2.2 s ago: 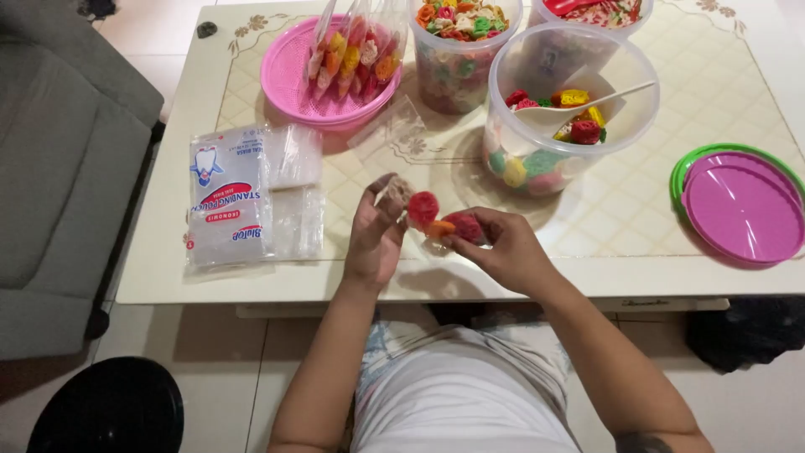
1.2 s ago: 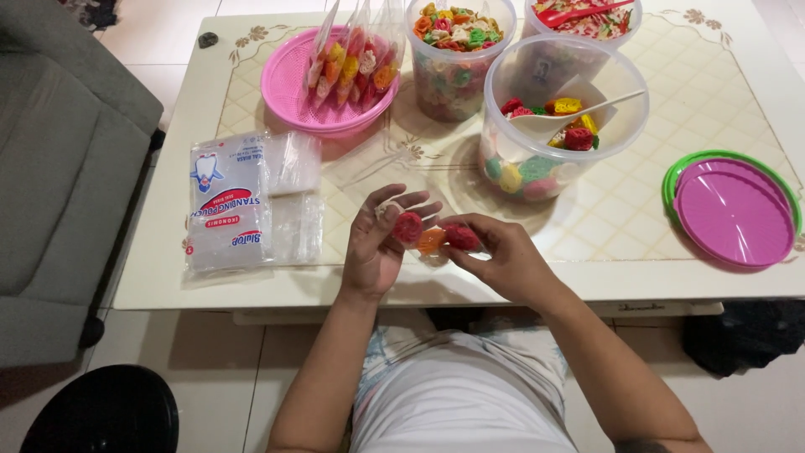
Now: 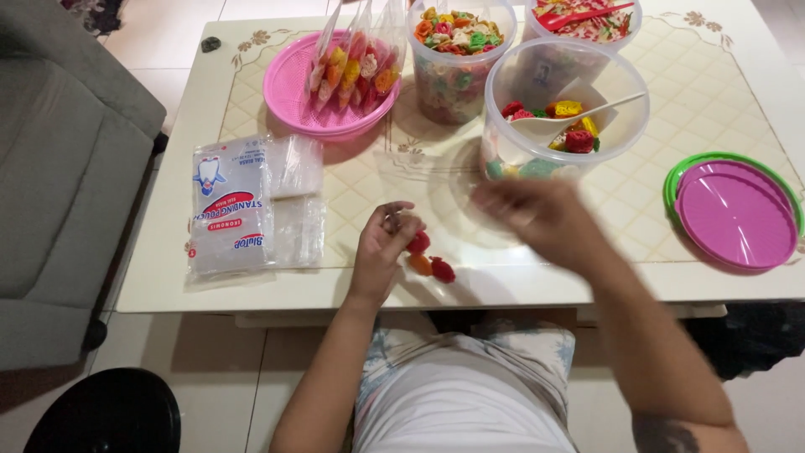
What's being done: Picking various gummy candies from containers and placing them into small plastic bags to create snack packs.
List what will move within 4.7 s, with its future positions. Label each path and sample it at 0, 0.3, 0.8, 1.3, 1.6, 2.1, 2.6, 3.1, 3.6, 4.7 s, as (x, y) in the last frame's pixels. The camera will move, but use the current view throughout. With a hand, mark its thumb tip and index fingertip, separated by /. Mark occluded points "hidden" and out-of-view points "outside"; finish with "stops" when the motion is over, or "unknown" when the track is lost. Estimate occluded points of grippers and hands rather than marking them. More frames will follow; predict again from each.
small clear plastic bag of candies: (416, 234) (407, 234) (406, 230) (400, 228) (398, 227) (403, 225) (411, 226) stops
white plastic spoon: (563, 122) (562, 124) (539, 112) (549, 130) (557, 118) (588, 90) (516, 151) (548, 81) (548, 133) (537, 125)
beige round candy: hidden hidden hidden hidden (519, 124) (539, 92) (470, 162) (417, 232) stops
left hand: (415, 223)/(409, 204) (423, 238)/(393, 202) (431, 238)/(396, 198) (429, 236)/(370, 181) (422, 231)/(372, 179) (428, 235)/(391, 181) (436, 238)/(406, 180) (440, 243)/(391, 175) stops
right hand: (482, 209)/(476, 192) (566, 111)/(588, 88) (567, 109)/(563, 103) (560, 129)/(578, 128) (580, 111)/(600, 129) (615, 91)/(639, 113) (539, 147)/(559, 152) (571, 86)/(590, 84) (556, 135)/(573, 129) (547, 128)/(560, 124)

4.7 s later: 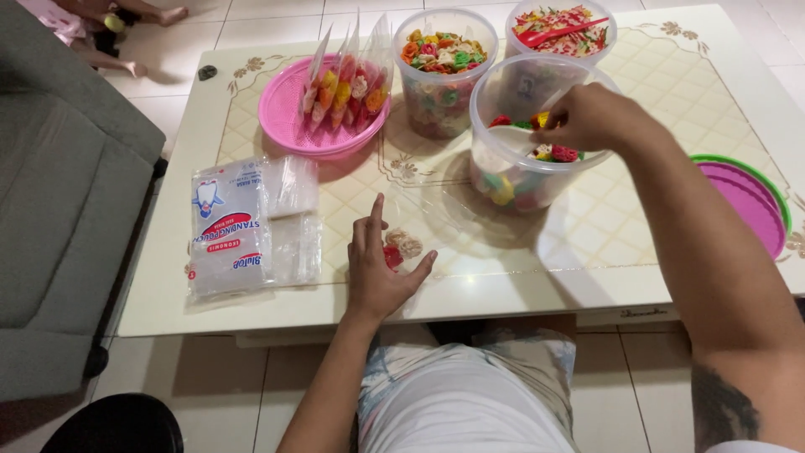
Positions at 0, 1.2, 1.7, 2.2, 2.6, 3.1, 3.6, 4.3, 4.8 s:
small clear plastic bag of candies: (404, 245) (408, 246) (409, 249) (407, 248) (406, 248) (419, 253) (430, 259) (412, 251) (411, 251)
white plastic spoon: (522, 138) (488, 180) (551, 149) (536, 143) (545, 123) (526, 145) (476, 198) (548, 149) (538, 146)
beige round candy: (411, 248) (413, 247) (414, 254) (412, 253) (411, 252) (420, 258) (434, 263) (418, 255) (417, 254)
beige round candy: hidden (434, 233) (427, 235) (425, 236) (422, 234) (435, 241) (448, 245) (427, 236) (425, 235)
beige round candy: hidden hidden hidden hidden (504, 134) (478, 162) (445, 219) (397, 240) (395, 240)
left hand: (434, 256)/(379, 196) (437, 261)/(388, 193) (438, 264)/(384, 194) (438, 264)/(380, 195) (436, 262)/(379, 194) (437, 261)/(403, 201) (456, 268)/(411, 207) (437, 258)/(382, 205) (437, 257)/(385, 204)
right hand: (531, 141)/(545, 137) (508, 178)/(522, 169) (561, 155)/(572, 144) (549, 143)/(563, 141) (561, 120)/(586, 133) (552, 140)/(570, 154) (494, 200)/(512, 192) (556, 151)/(566, 137) (553, 144)/(565, 143)

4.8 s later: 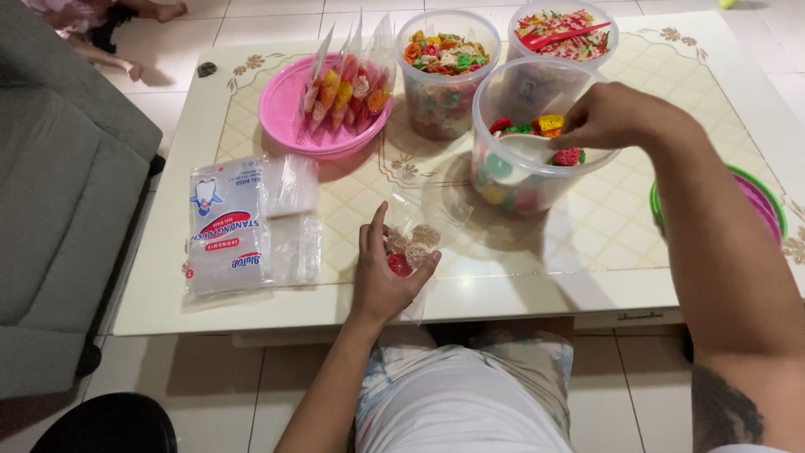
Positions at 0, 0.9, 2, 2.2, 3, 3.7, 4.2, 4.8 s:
small clear plastic bag of candies: (410, 250) (415, 253) (420, 261) (406, 252) (410, 250) (400, 244) (402, 235) (407, 223)
white plastic spoon: (538, 147) (571, 117) (492, 183) (501, 171) (499, 179) (537, 118) (539, 143) (539, 143)
beige round candy: (425, 235) (431, 239) (436, 250) hidden hidden hidden (418, 233) (425, 219)
green round candy: (498, 166) (531, 123) (453, 200) (465, 181) (464, 190) (389, 224) (380, 211) (383, 207)
left hand: (437, 257)/(384, 204) (443, 263)/(388, 204) (443, 267)/(408, 215) (418, 259)/(389, 212) (439, 256)/(391, 203) (440, 244)/(375, 210) (406, 220)/(390, 213) (419, 237)/(417, 217)
right hand: (553, 146)/(565, 145) (596, 116)/(617, 130) (509, 176)/(533, 187) (521, 167)/(546, 179) (516, 175)/(544, 185) (559, 147)/(570, 144) (502, 189)/(499, 177) (416, 258)/(424, 245)

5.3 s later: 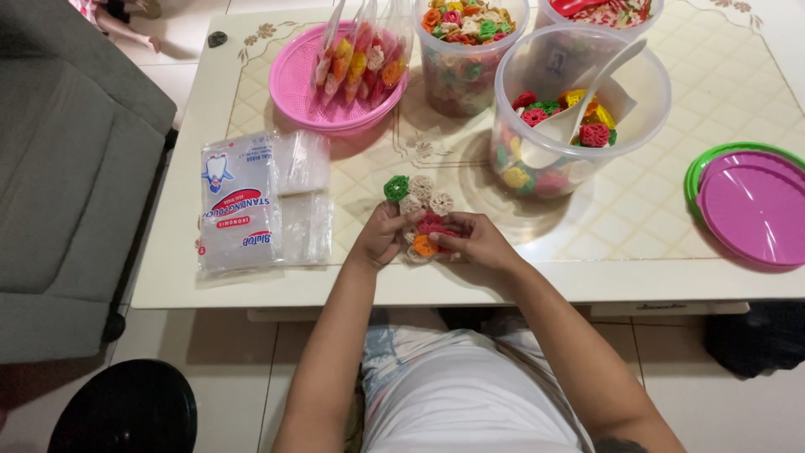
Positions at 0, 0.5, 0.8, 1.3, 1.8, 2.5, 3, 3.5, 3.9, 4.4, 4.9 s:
small clear plastic bag of candies: (421, 209) (413, 204) (406, 203) (402, 204) (406, 211) (414, 214) (419, 226) (419, 230) (418, 229) (417, 224) (418, 219)
beige round candy: (440, 204) (424, 194) (413, 192) (418, 195) (423, 209) (437, 220) (439, 240) (442, 244) (443, 245) (441, 233) (443, 231)
green round candy: (396, 189) (380, 190) (371, 190) (370, 186) (375, 190) (385, 192) (398, 198) (400, 201) (401, 201) (392, 193) (391, 191)
left hand: (429, 212)/(430, 189) (415, 203)/(415, 178) (403, 202)/(403, 185) (388, 185)/(406, 172) (400, 193)/(405, 177) (419, 213)/(421, 187) (421, 208)/(431, 191) (422, 210)/(434, 194) (420, 212)/(430, 191) (395, 187)/(424, 182) (402, 189)/(425, 180)

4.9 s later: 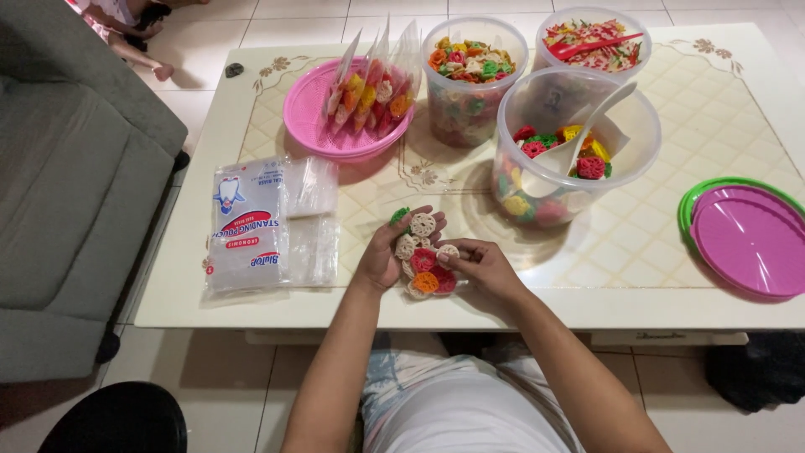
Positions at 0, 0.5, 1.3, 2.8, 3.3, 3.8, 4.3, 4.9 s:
small clear plastic bag of candies: (424, 244) (424, 244) (425, 244) (405, 244) (406, 248) (416, 239) (423, 222) (414, 233)
white plastic spoon: (566, 151) (566, 151) (566, 151) (572, 156) (583, 147) (567, 131) (563, 156) (593, 117)
beige round candy: (448, 255) (447, 257) (448, 256) (422, 266) (426, 262) (421, 262) hidden hidden
green round candy: (399, 216) (403, 221) (404, 221) (391, 218) (390, 218) (409, 216) (421, 207) (413, 219)
red round candy: hidden hidden hidden hidden hidden hidden (523, 180) (548, 124)
left hand: (408, 215)/(430, 206) (375, 204)/(430, 205) (386, 209)/(433, 205) (383, 216)/(401, 216) (394, 219)/(400, 218) (447, 217)/(390, 204) (460, 237)/(406, 193) (441, 243)/(398, 188)
right hand: (436, 256)/(433, 245) (443, 252)/(441, 235) (441, 259)/(440, 237) (591, 123)/(583, 105) (608, 132)/(628, 129) (589, 124)/(601, 127) (577, 147)/(591, 145) (624, 108)/(647, 118)

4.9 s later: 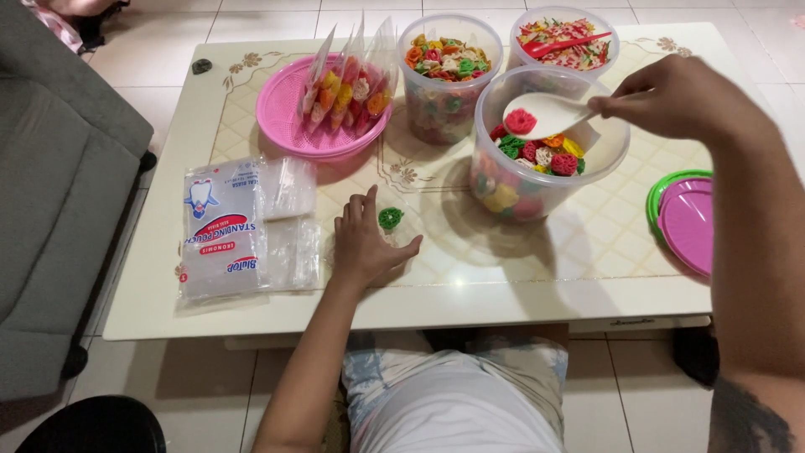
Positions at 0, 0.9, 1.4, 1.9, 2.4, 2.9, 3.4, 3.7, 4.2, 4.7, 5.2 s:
small clear plastic bag of candies: (391, 232) (397, 246) (399, 251) (405, 247) (407, 251) (397, 256) (392, 249) (394, 250) (392, 249) (394, 250) (400, 261)
white plastic spoon: (562, 113) (497, 162) (479, 181) (469, 197) (456, 210) (516, 109) (581, 113) (555, 141) (533, 152) (549, 120) (515, 161)
green round candy: (390, 218) (405, 230) (404, 235) (406, 236) (407, 234) (394, 247) (390, 240) (391, 240) (389, 240) (390, 241) (400, 247)
red round candy: (519, 121) (453, 182) (438, 197) (432, 232) (413, 245) (408, 251) (406, 243) (406, 245) (405, 244) (405, 243) (415, 251)
red round candy: hidden hidden hidden hidden hidden hidden hidden hidden (491, 170) (510, 129) (474, 172)
left hand: (419, 241)/(374, 187) (436, 262)/(389, 193) (433, 267)/(389, 196) (439, 272)/(394, 188) (430, 274)/(400, 192) (425, 282)/(387, 206) (416, 262)/(385, 207) (420, 264)/(386, 202) (421, 262)/(381, 199) (420, 262)/(380, 202) (434, 272)/(392, 204)
right hand: (591, 105)/(613, 115) (527, 151)/(548, 158) (510, 174)/(521, 172) (495, 185)/(502, 178) (480, 201)/(488, 193) (544, 111)/(560, 99) (607, 107)/(624, 110) (570, 134)/(593, 137) (543, 146)/(563, 154) (580, 116)/(597, 125) (554, 152)/(571, 152)

